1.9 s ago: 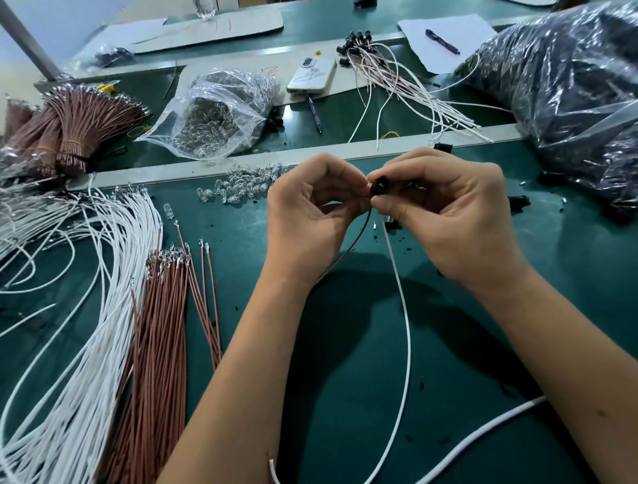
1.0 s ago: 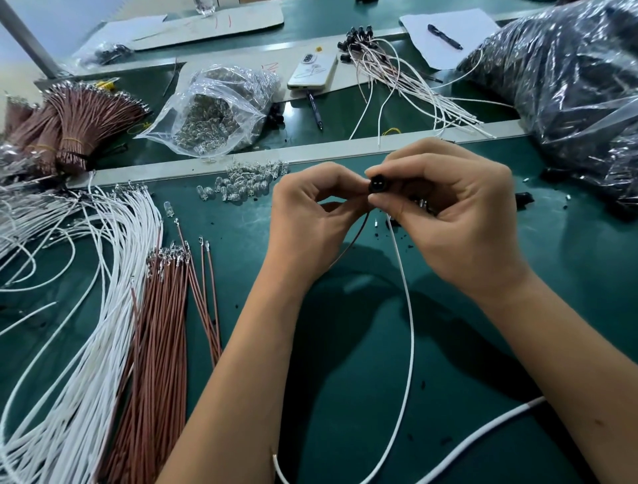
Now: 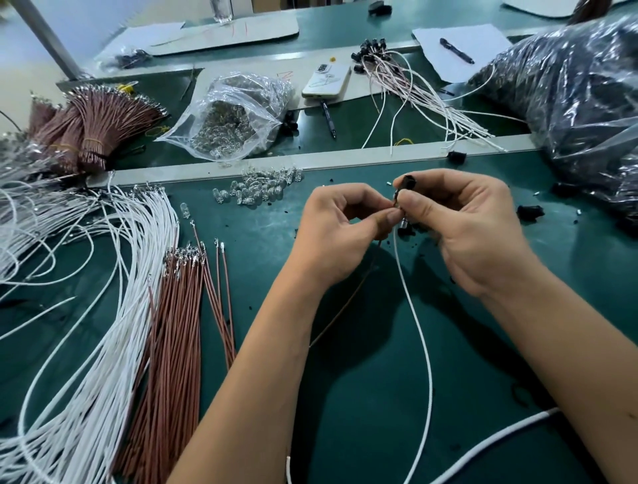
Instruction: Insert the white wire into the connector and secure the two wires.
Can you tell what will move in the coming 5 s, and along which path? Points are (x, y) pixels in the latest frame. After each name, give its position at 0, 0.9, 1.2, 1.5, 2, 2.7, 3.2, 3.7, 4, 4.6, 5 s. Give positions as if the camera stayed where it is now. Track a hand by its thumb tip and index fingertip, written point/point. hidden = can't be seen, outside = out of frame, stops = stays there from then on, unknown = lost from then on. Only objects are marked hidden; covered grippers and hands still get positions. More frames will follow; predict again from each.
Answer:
black connector socket: (406, 185) (295, 170) (361, 183) (380, 191) (383, 202) (385, 215) (394, 213) (393, 211) (391, 211) (401, 205) (404, 203)
white wire: (428, 364) (372, 348) (371, 354) (373, 362) (378, 370) (366, 380) (366, 379) (361, 377) (360, 377) (365, 371) (369, 374)
brown wire: (363, 281) hidden hidden hidden hidden hidden hidden hidden (237, 304) (252, 298) (257, 299)
small clear bulb: hidden (310, 174) (385, 174) (399, 185) (393, 199) (393, 212) (405, 211) (403, 209) (401, 208) (412, 201) (414, 199)
left hand: (395, 216)/(392, 218) (302, 179)/(295, 174) (360, 199)/(364, 181) (373, 209)/(382, 186) (372, 216)/(383, 188) (377, 226)/(385, 202) (388, 226)/(391, 206) (383, 224)/(386, 202) (387, 223)/(389, 203) (393, 219)/(389, 206) (396, 219)/(391, 208)
right hand: (404, 201)/(403, 186) (303, 170)/(314, 171) (390, 171)/(394, 167) (408, 183)/(408, 177) (400, 201)/(399, 199) (394, 220)/(398, 218) (407, 211)/(408, 208) (402, 212)/(403, 206) (401, 212)/(402, 208) (417, 188)/(414, 202) (414, 186)/(416, 201)

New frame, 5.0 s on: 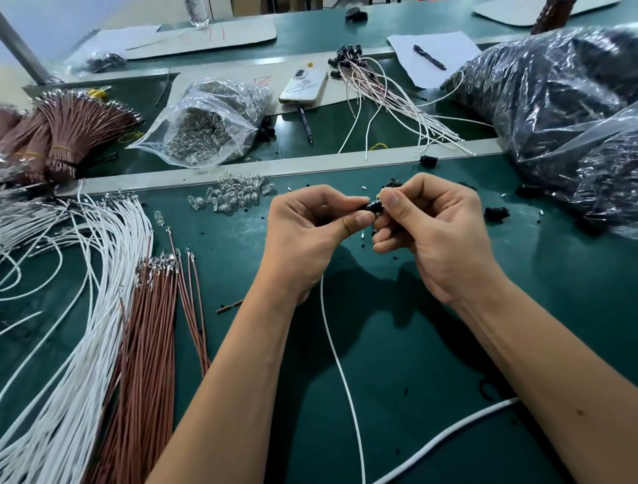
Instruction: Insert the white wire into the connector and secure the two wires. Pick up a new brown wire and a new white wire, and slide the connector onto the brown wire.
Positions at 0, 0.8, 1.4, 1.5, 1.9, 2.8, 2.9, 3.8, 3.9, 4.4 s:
black connector socket: (374, 208) (377, 193) (378, 193) (376, 186) (360, 69) hidden hidden hidden hidden hidden
white wire: (343, 377) (344, 367) (347, 366) (351, 365) (415, 253) (351, 111) stops
brown wire: (231, 306) (237, 303) (238, 304) (238, 305) (371, 181) hidden hidden hidden hidden hidden
small clear bulb: (383, 204) (385, 188) (386, 188) (383, 180) hidden hidden hidden hidden hidden hidden
left hand: (368, 223)/(362, 212) (375, 205)/(365, 203) (372, 207)/(364, 202) (378, 203)/(363, 200) (369, 79)/(356, 92) (362, 142)/(354, 139) (351, 157)/(343, 149) (193, 197)/(195, 193) (132, 208)/(134, 201) (118, 208)/(105, 209)
right hand: (382, 192)/(385, 206) (378, 196)/(387, 192) (379, 195)/(389, 201) (382, 187)/(382, 185) (351, 137)/(349, 152) (385, 56)/(375, 57) (379, 67)/(371, 69) (223, 273)/(242, 281) (187, 291)/(199, 295) (219, 223)/(209, 224)

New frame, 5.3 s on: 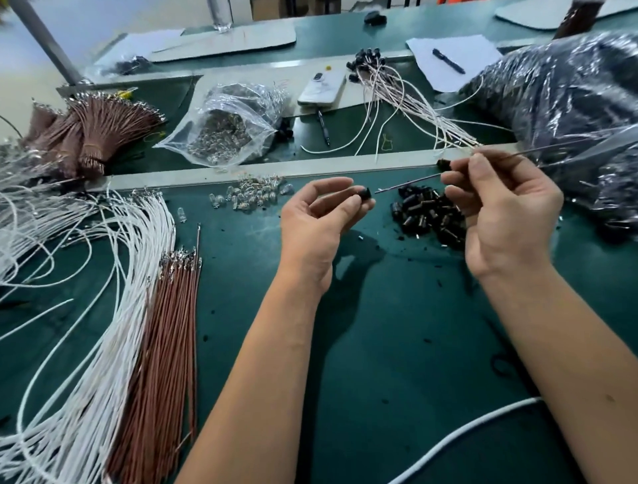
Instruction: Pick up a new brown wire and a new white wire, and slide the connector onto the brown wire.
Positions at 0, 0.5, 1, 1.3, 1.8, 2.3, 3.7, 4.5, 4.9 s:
black connector socket: (364, 194) (367, 192) (369, 193) (372, 194) (380, 202) (388, 199) (239, 168) (37, 222) (168, 175)
brown wire: (483, 163) (483, 163) (485, 163) (482, 164) (481, 169) (492, 181) (282, 275) (108, 344) (183, 272)
left hand: (357, 205)/(352, 189) (362, 204)/(357, 190) (363, 205)/(359, 194) (365, 206)/(363, 195) (374, 211)/(373, 198) (382, 211)/(379, 198) (245, 173)/(242, 169) (58, 228)/(45, 222) (180, 183)/(171, 177)
right hand: (471, 161)/(470, 156) (470, 161)/(470, 158) (470, 162)/(467, 158) (470, 163)/(468, 159) (414, 187)/(427, 180) (405, 188)/(420, 186) (285, 282)/(315, 295) (78, 268)/(129, 272) (225, 150)/(229, 173)

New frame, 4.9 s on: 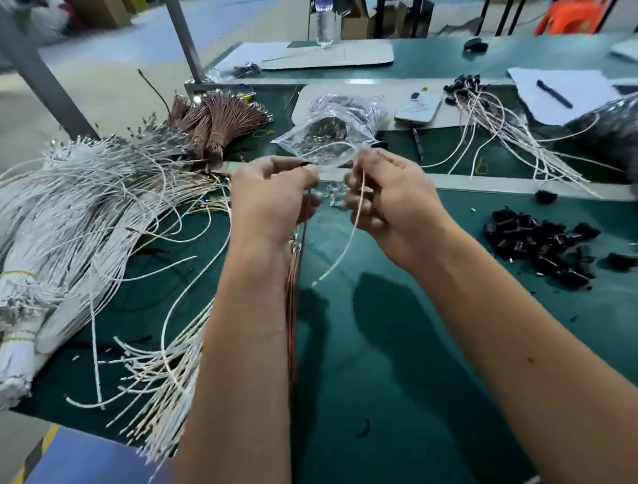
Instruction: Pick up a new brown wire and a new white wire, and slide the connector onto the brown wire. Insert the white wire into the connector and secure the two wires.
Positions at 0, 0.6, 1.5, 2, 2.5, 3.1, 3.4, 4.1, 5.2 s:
black connector socket: (307, 166) (517, 240) (488, 221) (487, 207) (464, 192) (476, 193) (488, 201) (495, 199) (502, 207)
brown wire: (300, 250) hidden hidden hidden (481, 278) (486, 292) (507, 270) (511, 276) (527, 288)
white wire: (339, 145) (617, 148) outside (615, 131) (493, 174) stops
left hand: (314, 174)/(310, 168) (516, 253)/(513, 241) (502, 243)/(486, 219) (496, 225)/(484, 207) (472, 202)/(467, 196) (486, 206)/(476, 199) (503, 219)/(486, 207) (499, 222)/(492, 202) (501, 233)/(496, 207)
right hand: (356, 152)/(360, 172) (580, 182)/(572, 187) (548, 199)/(562, 201) (548, 204)/(558, 201) (502, 233)/(517, 212) (479, 230)/(480, 237) (486, 224)/(483, 238) (484, 224)/(483, 230) (490, 219)/(491, 221)

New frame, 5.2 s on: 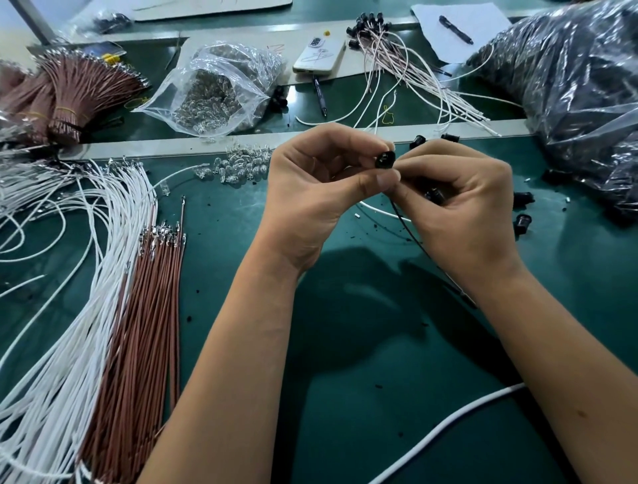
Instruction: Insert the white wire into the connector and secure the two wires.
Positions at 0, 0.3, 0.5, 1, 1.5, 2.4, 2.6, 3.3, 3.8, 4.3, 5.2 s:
black connector socket: (385, 160) (385, 160) (388, 165) (383, 168) (385, 164) (385, 162) (382, 161) (265, 130) (325, 134) (349, 163) (355, 172)
brown wire: (423, 247) (422, 251) (422, 249) (428, 247) (425, 247) (419, 242) (422, 250) (327, 200) (341, 242) (379, 207) (389, 204)
white wire: (377, 122) (377, 122) (377, 122) (377, 122) (377, 122) (377, 122) (377, 122) (348, 147) (469, 57) (540, 69) (552, 74)
left hand: (390, 190)/(378, 160) (396, 189)/(379, 160) (400, 194)/(380, 159) (399, 197)/(372, 159) (403, 196)/(367, 156) (396, 192)/(383, 163) (393, 192)/(380, 163) (291, 132)/(266, 145) (328, 154)/(315, 143) (358, 185)/(346, 162) (363, 192)/(348, 171)
right hand: (379, 175)/(383, 177) (380, 176)/(384, 175) (383, 178)/(383, 175) (386, 175)/(384, 170) (385, 178)/(383, 174) (384, 176)/(385, 183) (384, 179)/(396, 195) (359, 205)/(377, 208) (419, 131)/(423, 124) (438, 117)/(437, 121) (426, 122)/(425, 134)

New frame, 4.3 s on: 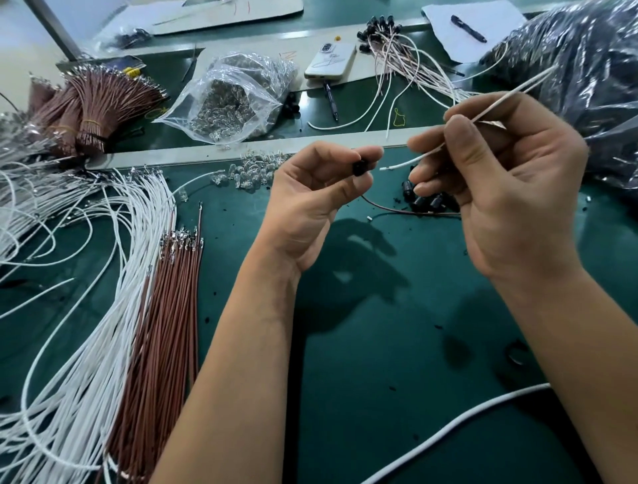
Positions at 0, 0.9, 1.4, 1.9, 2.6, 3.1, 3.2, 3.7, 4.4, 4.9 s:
black connector socket: (360, 167) (366, 176) (369, 180) (365, 172) (369, 178) (372, 183) (372, 184) (376, 181) (383, 178) (391, 184)
white wire: (551, 70) (563, 75) (561, 75) (571, 71) (565, 71) (558, 70) (556, 71) (543, 69) (590, 122) (596, 125)
left hand: (370, 188)/(357, 167) (375, 195)/(360, 175) (376, 198)/(363, 180) (373, 191)/(357, 169) (380, 196)/(365, 174) (381, 202)/(370, 180) (383, 203)/(371, 182) (382, 201)/(375, 181) (389, 197)/(382, 179) (395, 201)/(392, 182)
right hand: (448, 120)/(447, 124) (436, 125)/(435, 137) (429, 137)/(430, 145) (429, 135)/(430, 142) (421, 138)/(423, 153) (414, 144)/(420, 155) (414, 145)/(419, 157) (400, 166)/(412, 166) (399, 170)/(414, 169) (404, 171)/(423, 176)

